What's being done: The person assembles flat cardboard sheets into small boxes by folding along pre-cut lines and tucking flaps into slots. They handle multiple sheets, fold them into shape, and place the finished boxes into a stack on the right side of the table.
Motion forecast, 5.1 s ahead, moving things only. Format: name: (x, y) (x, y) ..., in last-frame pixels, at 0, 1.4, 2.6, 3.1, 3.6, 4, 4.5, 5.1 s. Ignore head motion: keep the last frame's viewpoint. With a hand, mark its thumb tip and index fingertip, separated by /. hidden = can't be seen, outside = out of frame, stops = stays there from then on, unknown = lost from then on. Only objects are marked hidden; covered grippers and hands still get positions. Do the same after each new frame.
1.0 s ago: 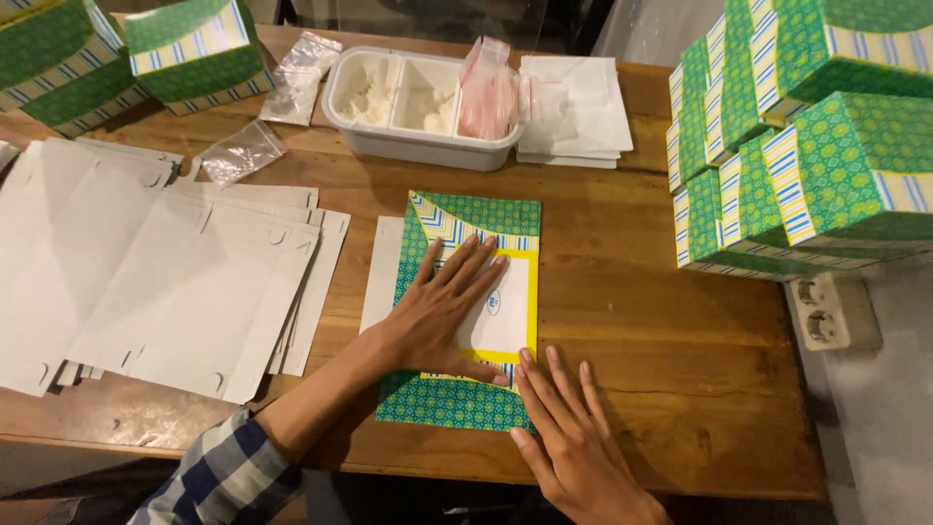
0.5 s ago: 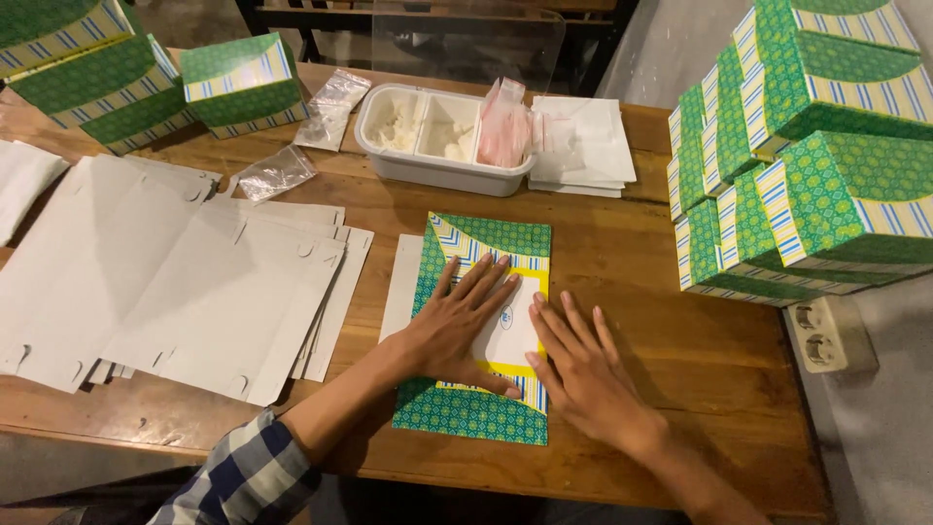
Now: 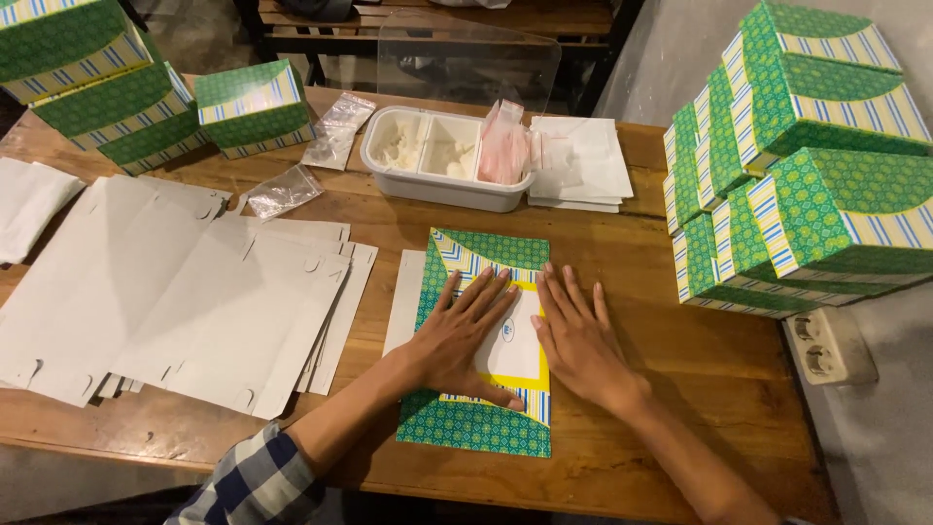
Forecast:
green patterned cardboard box blank with white inside: (477, 343) (475, 337) (474, 331) (476, 325) (491, 330) (532, 325) (546, 318) (528, 335)
left hand: (520, 413)/(519, 290) (515, 407)/(515, 286) (458, 272)/(423, 226) (452, 249)/(434, 202) (418, 228)/(472, 232) (482, 283)/(545, 289) (442, 330)/(440, 256) (416, 341)/(388, 273)
right hand: (534, 318)/(535, 277) (530, 361)/(542, 312) (538, 304)/(536, 274) (538, 305)/(537, 277) (550, 296)/(548, 294) (552, 302)/(547, 286) (686, 265)/(672, 218) (579, 367)/(558, 327)

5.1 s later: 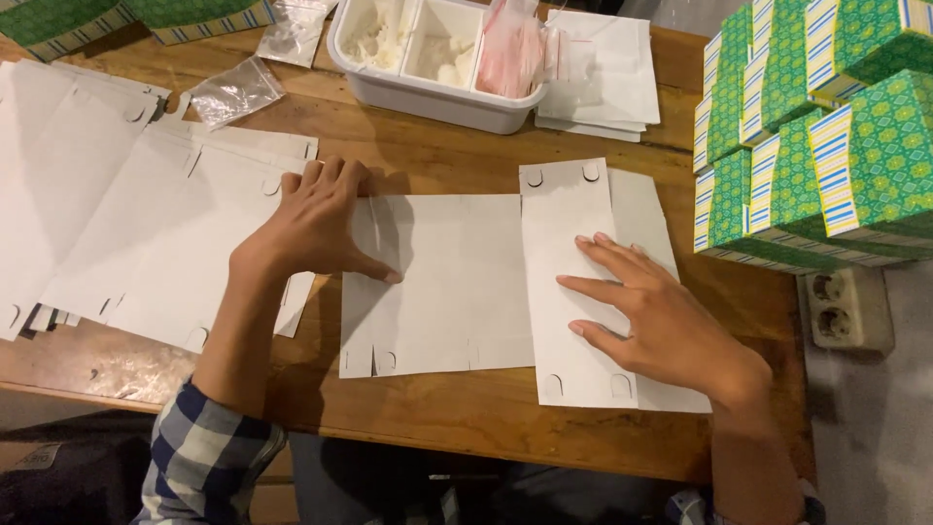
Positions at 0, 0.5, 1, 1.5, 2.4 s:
green patterned cardboard box blank with white inside: (522, 287) (519, 295) (504, 285) (515, 276) (561, 286)
left hand: (393, 287)/(361, 205) (370, 268)/(367, 221) (370, 179)/(363, 161) (389, 148)/(412, 150) (489, 277)/(494, 246)
right hand: (577, 328)/(558, 281) (588, 334)/(570, 273) (558, 326)/(541, 276) (491, 330)/(472, 287) (514, 300)/(501, 245)

